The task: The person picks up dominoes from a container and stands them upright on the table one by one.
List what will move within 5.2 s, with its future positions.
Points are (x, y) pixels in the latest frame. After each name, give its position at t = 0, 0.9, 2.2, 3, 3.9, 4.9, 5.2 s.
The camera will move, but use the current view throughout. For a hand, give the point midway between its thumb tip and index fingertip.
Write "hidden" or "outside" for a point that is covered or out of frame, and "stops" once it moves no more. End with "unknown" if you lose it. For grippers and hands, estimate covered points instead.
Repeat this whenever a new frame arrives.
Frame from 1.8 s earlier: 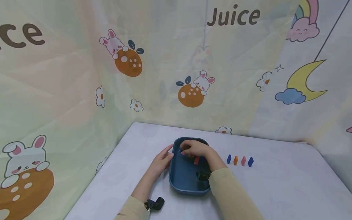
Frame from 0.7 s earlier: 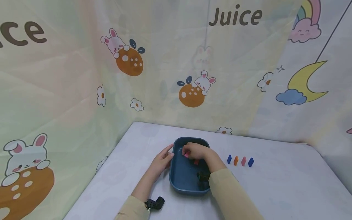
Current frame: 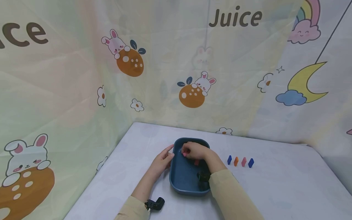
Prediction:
pink domino: (185, 154) (192, 142) (256, 153) (258, 162) stops
right hand: (185, 156) (192, 143) (258, 152) (260, 160) (263, 159) (215, 147) (197, 146)

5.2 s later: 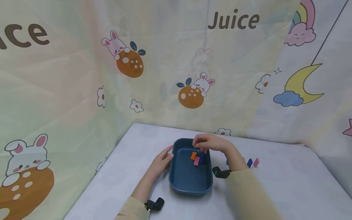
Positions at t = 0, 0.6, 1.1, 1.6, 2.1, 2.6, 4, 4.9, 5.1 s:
orange domino: (194, 156) (192, 157) (186, 157) (186, 157) (185, 156) (185, 155) (197, 147) (231, 165) (231, 166)
right hand: (196, 147) (185, 156) (184, 157) (185, 159) (185, 158) (184, 157) (199, 146) (233, 164) (234, 166)

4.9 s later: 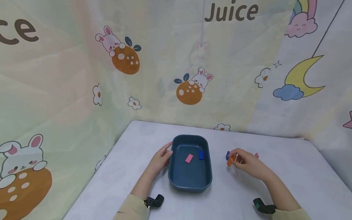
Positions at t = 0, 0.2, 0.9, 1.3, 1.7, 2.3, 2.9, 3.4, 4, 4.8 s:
pink domino: (189, 158) (189, 158) (189, 158) (189, 158) (189, 158) (189, 158) (189, 158) (188, 159) (184, 155) (184, 154)
right hand: (233, 161) (233, 163) (233, 165) (233, 165) (231, 160) (209, 148) (192, 148) (186, 157) stops

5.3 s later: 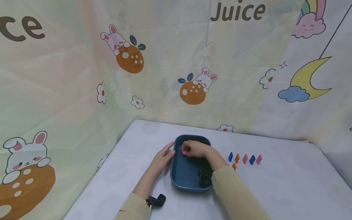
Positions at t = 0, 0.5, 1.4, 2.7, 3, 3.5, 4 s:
pink domino: (185, 152) (185, 145) (213, 145) (242, 165) stops
right hand: (185, 154) (186, 148) (214, 146) (244, 166) (245, 167) (244, 169) (247, 167)

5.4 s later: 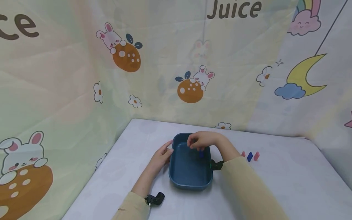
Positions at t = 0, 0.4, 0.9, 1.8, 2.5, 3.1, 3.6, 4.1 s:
blue domino: (201, 154) hidden hidden hidden (186, 154) (185, 152) (185, 147) (198, 139)
right hand: (191, 148) (188, 154) (186, 154) (181, 149) (186, 154) (186, 153) (186, 147) (199, 140)

